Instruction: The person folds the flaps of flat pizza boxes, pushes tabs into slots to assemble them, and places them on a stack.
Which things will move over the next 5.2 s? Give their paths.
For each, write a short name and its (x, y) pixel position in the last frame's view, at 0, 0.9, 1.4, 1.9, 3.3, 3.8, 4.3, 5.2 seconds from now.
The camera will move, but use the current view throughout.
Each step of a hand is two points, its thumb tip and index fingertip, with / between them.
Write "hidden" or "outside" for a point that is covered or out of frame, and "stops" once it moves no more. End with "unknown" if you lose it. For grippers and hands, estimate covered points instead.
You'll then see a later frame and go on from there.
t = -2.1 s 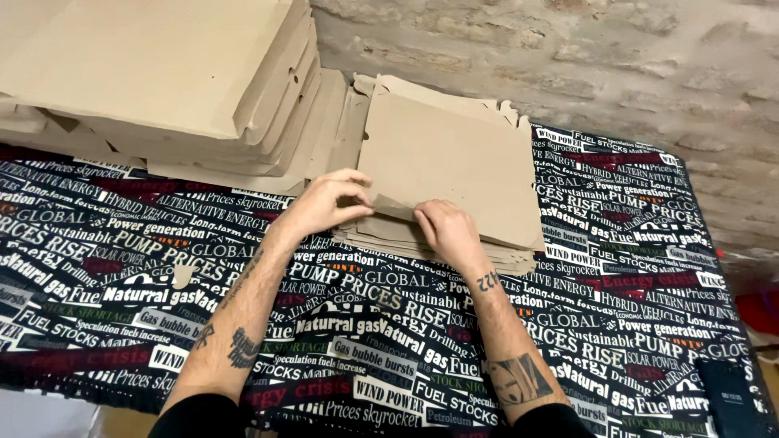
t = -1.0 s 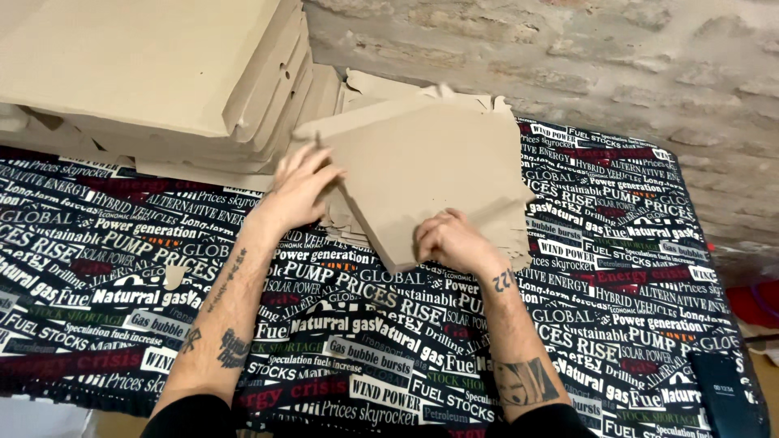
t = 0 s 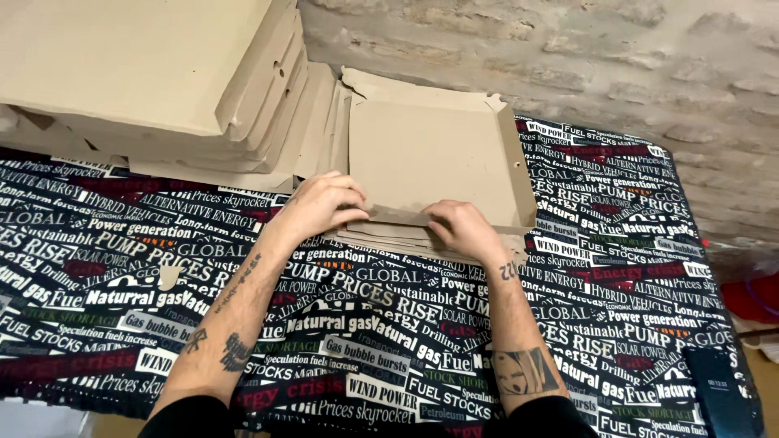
brown cardboard pizza box tray with a hole: (436, 161) (392, 168) (428, 161) (435, 160) (428, 175) hidden hidden hidden
brown cardboard pizza box lid: (122, 51) (122, 51) (122, 51) (122, 51) hidden (506, 82) (437, 149) (428, 164)
left hand: (363, 222)/(362, 216) (322, 200)/(326, 177) (374, 238)/(382, 212) (370, 219)/(367, 216) unknown
right hand: (430, 223)/(424, 219) (461, 231)/(447, 236) (413, 230)/(409, 223) (411, 227)/(408, 226) (444, 211)/(447, 179) (561, 209)/(591, 180) (515, 203)/(523, 197) (488, 196)/(508, 193)

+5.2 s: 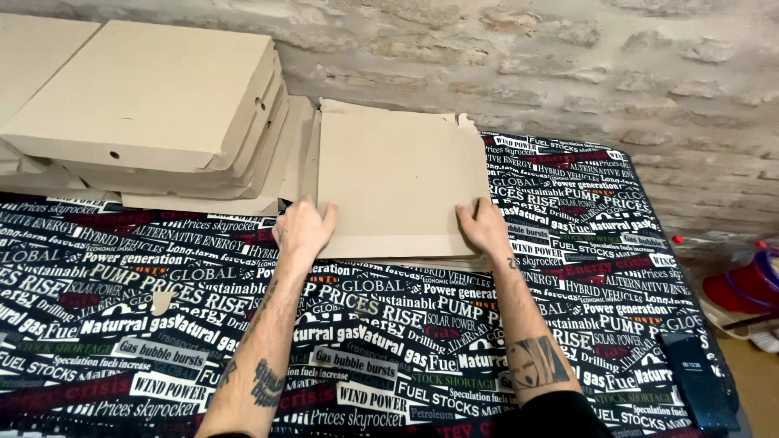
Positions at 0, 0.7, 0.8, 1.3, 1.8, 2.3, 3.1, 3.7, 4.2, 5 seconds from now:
brown cardboard pizza box lid: (398, 180) (399, 191) (400, 192) (397, 185) (387, 200) (392, 201) (276, 140) (29, 102) outside outside
left hand: (334, 205)/(315, 213) (337, 211)/(318, 213) (336, 211)/(317, 212) (319, 211)/(308, 195) (334, 309)/(318, 234) (326, 288)/(320, 250) (154, 208)/(131, 179) outside (124, 174)/(7, 146) (49, 108)/outside
right hand: (457, 206)/(477, 203) (466, 205)/(480, 209) (468, 203)/(481, 204) (474, 198)/(476, 194) (462, 205)/(471, 200) (465, 217)/(469, 208) (381, 162)/(396, 139) (295, 202)/(295, 181) (377, 246)/(374, 225) (399, 262)/(392, 249)

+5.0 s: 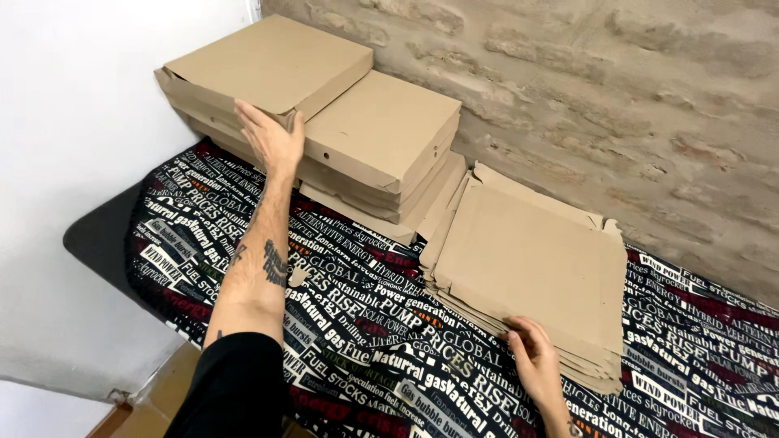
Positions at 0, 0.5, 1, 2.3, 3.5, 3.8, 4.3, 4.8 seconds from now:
brown cardboard pizza box lid: (268, 67) (274, 58) (264, 60) (265, 52) (257, 56) (264, 56) (276, 57) (413, 99)
left hand: (299, 111)/(235, 102) (301, 98)/(245, 82) (283, 100)/(249, 103) (263, 83)/(256, 94) (239, 108)/(236, 97) (270, 103)/(241, 89) (279, 106)/(250, 87) (322, 120)/(295, 92)

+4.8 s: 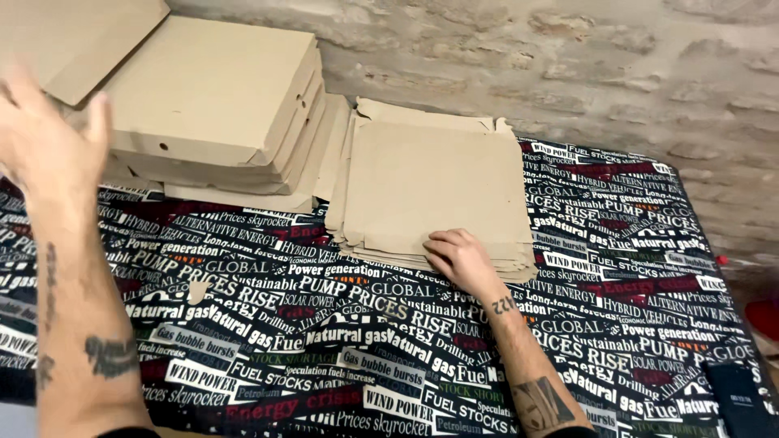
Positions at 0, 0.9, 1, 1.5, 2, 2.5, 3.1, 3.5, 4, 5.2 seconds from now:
brown cardboard pizza box tray: (436, 183) (441, 173) (439, 173) (438, 178) (425, 198) (419, 191) (429, 183) (433, 183) (435, 185) (445, 179)
left hand: (125, 104)/(60, 76) (373, 218)/(370, 213) (375, 216)/(369, 213) (370, 219)/(377, 206) (335, 223)/(342, 203) (338, 232)/(335, 229) (353, 249)/(359, 230) (367, 236)/(361, 228) (368, 239)/(372, 238) (327, 210)/(330, 183)
right hand: (426, 257)/(425, 240) (439, 230)/(430, 223) (439, 231)/(429, 224) (432, 239)/(413, 236) (471, 261)/(468, 265) (500, 225)/(495, 215) (433, 242)/(419, 235) (430, 243)/(417, 237) (423, 248)/(410, 237) (471, 241)/(460, 249)

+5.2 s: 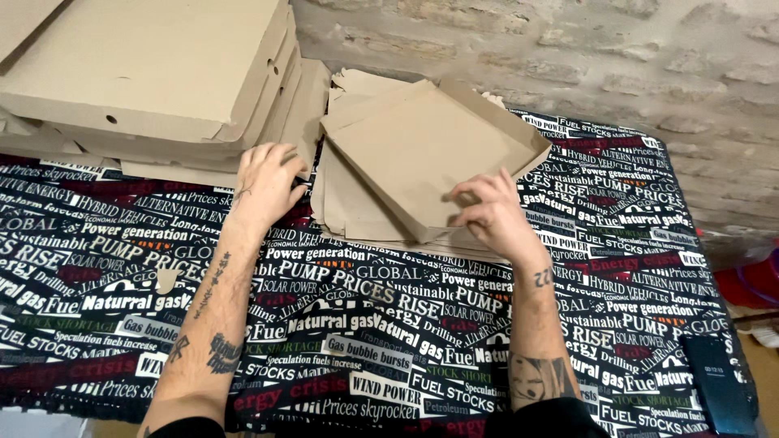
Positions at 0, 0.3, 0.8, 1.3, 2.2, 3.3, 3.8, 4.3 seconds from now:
brown cardboard pizza box tray: (432, 156) (422, 165) (407, 154) (418, 155) (421, 155) (423, 154) (421, 151) (424, 141)
left hand: (306, 189)/(308, 159) (314, 198)/(316, 156) (359, 219)/(358, 215) (348, 230)/(351, 213) (360, 215)/(360, 213) (375, 226)/(374, 216) (377, 228)/(377, 213) (359, 201)/(362, 199)
right hand: (459, 223)/(448, 231) (483, 229)/(471, 237) (449, 202)/(446, 171) (418, 213)/(410, 209) (414, 215)/(406, 212) (702, 394)/(727, 402) (700, 387)/(744, 391) (539, 258)/(553, 239)

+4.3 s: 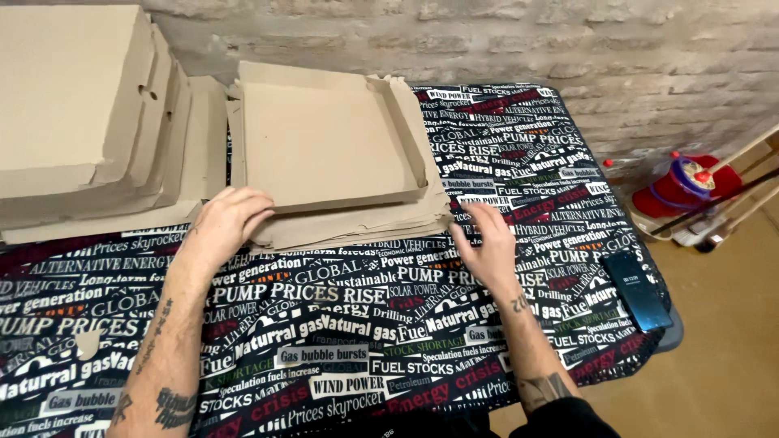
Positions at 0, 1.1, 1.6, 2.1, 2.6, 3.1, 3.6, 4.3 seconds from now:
brown cardboard pizza box tray: (326, 140) (89, 65) outside stops
flat brown cardboard pizza box blank: hidden (346, 164) (346, 164) (346, 164) (336, 156) (336, 152) (335, 150) (348, 157)
left hand: (274, 214)/(277, 211) outside outside outside (241, 255)/(242, 232) (240, 239)/(239, 219) (253, 226)/(254, 227) (223, 206)/(240, 177)
right hand: (459, 225)/(466, 204) (431, 192)/(437, 179) (428, 197)/(434, 186) (397, 221)/(406, 201) (336, 235)/(333, 223) (336, 209)/(331, 206) (331, 214)/(325, 207) (361, 213)/(348, 221)

